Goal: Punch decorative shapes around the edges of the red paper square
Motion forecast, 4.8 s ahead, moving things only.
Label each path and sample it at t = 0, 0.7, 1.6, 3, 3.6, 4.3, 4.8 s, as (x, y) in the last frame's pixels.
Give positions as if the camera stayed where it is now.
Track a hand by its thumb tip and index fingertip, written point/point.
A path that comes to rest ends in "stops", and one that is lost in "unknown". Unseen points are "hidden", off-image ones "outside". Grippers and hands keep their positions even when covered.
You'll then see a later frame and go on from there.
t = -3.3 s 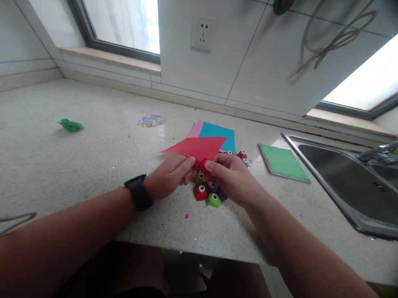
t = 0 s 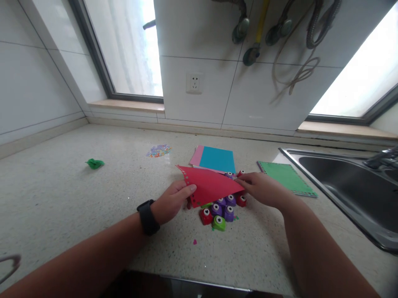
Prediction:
red paper square: (208, 185) (212, 174) (231, 156) (228, 161) (224, 158) (210, 142) (209, 144)
green craft punch: (218, 191) (218, 191) (218, 191) (218, 191) (218, 191) (217, 192) (240, 164)
left hand: (198, 184)/(193, 201) (199, 182)/(195, 195) (200, 192)/(203, 200) (207, 159)/(205, 174) (217, 163)/(217, 170) (207, 155)/(205, 167) (213, 160)/(211, 169)
right hand: (235, 180)/(237, 190) (231, 173)/(225, 171) (253, 158)/(244, 155) (247, 158)/(239, 160) (256, 152)/(245, 154) (219, 188)/(219, 185) (242, 161)/(241, 163)

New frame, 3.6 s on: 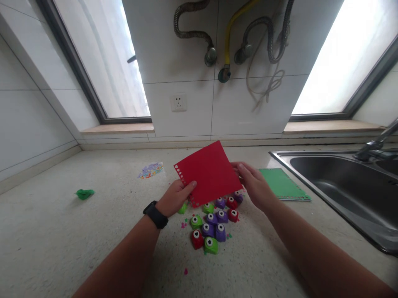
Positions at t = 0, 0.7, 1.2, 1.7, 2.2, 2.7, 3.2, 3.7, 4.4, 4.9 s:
red paper square: (208, 174) (194, 160) (193, 162) (191, 166) (191, 170) (196, 168) (200, 166) (201, 164) (204, 163) (205, 161)
green craft punch: (208, 208) (207, 209) (226, 177) (246, 162) (251, 165) (239, 173) (223, 182) (218, 187) (212, 194) (211, 197)
left hand: (200, 181)/(203, 187) (191, 173)/(191, 185) (197, 178)/(198, 186) (199, 186)/(198, 203) (201, 189)/(199, 207) (202, 189)/(199, 206) (202, 184)/(201, 196) (201, 183)/(195, 200) (203, 184)/(199, 198) (203, 184)/(200, 201)
right hand: (237, 165)/(229, 167) (208, 205)/(209, 201) (225, 175)/(226, 176) (246, 168)/(250, 161) (244, 174)/(252, 164) (234, 174)/(234, 171) (223, 180)/(220, 183) (218, 185)/(216, 189) (211, 191)/(211, 196) (208, 195)/(210, 198)

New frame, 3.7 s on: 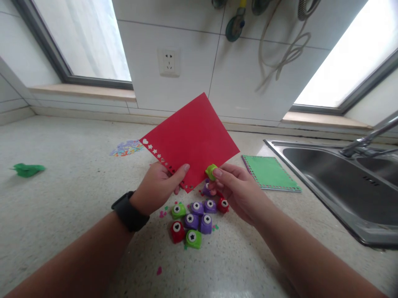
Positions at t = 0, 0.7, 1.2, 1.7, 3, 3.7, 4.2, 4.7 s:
red paper square: (191, 142) (195, 140) (196, 138) (195, 135) (195, 133) (192, 129) (184, 134) (182, 140)
green craft punch: (211, 172) (202, 181) (201, 184) (200, 185) (200, 185) (200, 184) (210, 175) (195, 187)
left hand: (189, 166)/(179, 186) (190, 167)/(185, 184) (192, 167)/(185, 188) (192, 166)/(185, 190) (191, 168)/(186, 190) (192, 168)/(188, 190) (181, 157)/(184, 173) (179, 153)/(188, 156)
right hand: (211, 170)/(207, 174) (201, 177)/(200, 182) (197, 182)/(198, 185) (197, 184)/(197, 187) (197, 181)/(197, 187) (196, 181)/(196, 186) (208, 169)/(205, 175) (191, 189)/(194, 188)

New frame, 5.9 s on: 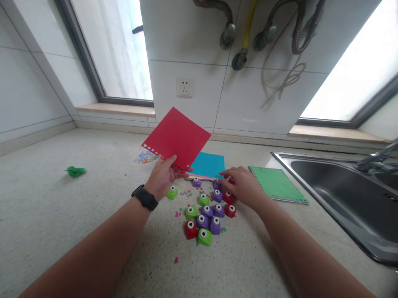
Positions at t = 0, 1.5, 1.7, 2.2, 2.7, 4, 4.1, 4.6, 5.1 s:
red paper square: (177, 141) (176, 161) (176, 161) (178, 163) (188, 166) (188, 167) (189, 166) (187, 161) (187, 161)
purple craft punch: (217, 184) (238, 169) (237, 170) (231, 173) (221, 179) (210, 190) (211, 191) (208, 191) (206, 192)
left hand: (180, 155)/(183, 154) (187, 175)/(188, 181) (187, 177)/(188, 181) (186, 180)/(187, 187) (187, 179)/(189, 186) (194, 190)/(189, 202) (194, 189)/(190, 198) (193, 189)/(186, 204) (193, 187)/(186, 205)
right hand: (220, 179)/(220, 177) (231, 178)/(237, 165) (230, 179)/(236, 166) (225, 180)/(225, 169) (220, 181)/(216, 177) (208, 188)/(211, 196) (207, 189)/(209, 195) (205, 190)/(207, 198) (203, 191)/(206, 198)

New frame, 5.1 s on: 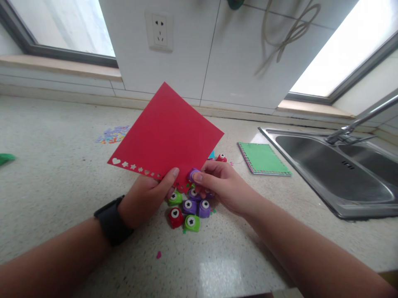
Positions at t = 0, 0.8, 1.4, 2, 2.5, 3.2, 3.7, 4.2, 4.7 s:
purple craft punch: (195, 176) (195, 176) (194, 175) (206, 161) (203, 169) stops
left hand: (177, 170)/(168, 193) (177, 172)/(169, 192) (177, 171)/(170, 192) (173, 165)/(165, 194) (174, 163)/(166, 194) (171, 161)/(171, 190) (170, 159)/(169, 189) (168, 158)/(170, 189) (173, 162)/(170, 192)
right hand: (190, 175)/(194, 182) (191, 174)/(196, 181) (189, 174)/(194, 179) (204, 158)/(205, 163) (201, 167)/(199, 167) (216, 152)/(211, 154) (224, 152)/(221, 155) (208, 183)/(206, 180) (209, 175)/(204, 170)

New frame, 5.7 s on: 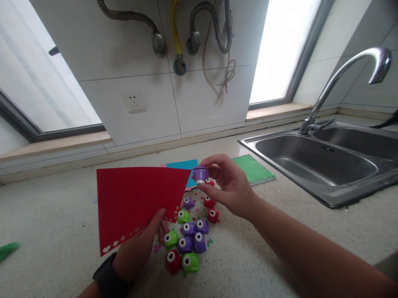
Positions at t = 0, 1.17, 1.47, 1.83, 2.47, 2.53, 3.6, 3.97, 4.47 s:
red paper square: (138, 204) (150, 200) (155, 189) (155, 188) (153, 185) stops
purple craft punch: (200, 175) (191, 189) (185, 195) (176, 203) (169, 211) stops
left hand: (163, 216)/(167, 234) (159, 225)/(165, 215) (164, 218)/(167, 215) (165, 212)/(165, 222) (164, 211)/(163, 230) (165, 211)/(163, 230) (164, 211)/(161, 230) (164, 211)/(161, 230) (165, 212)/(164, 226)
right hand: (198, 189)/(204, 168) (188, 195)/(190, 187) (184, 198)/(183, 191) (178, 202)/(178, 199) (173, 209)/(174, 212) (172, 209)/(174, 211) (171, 212)/(175, 213) stops

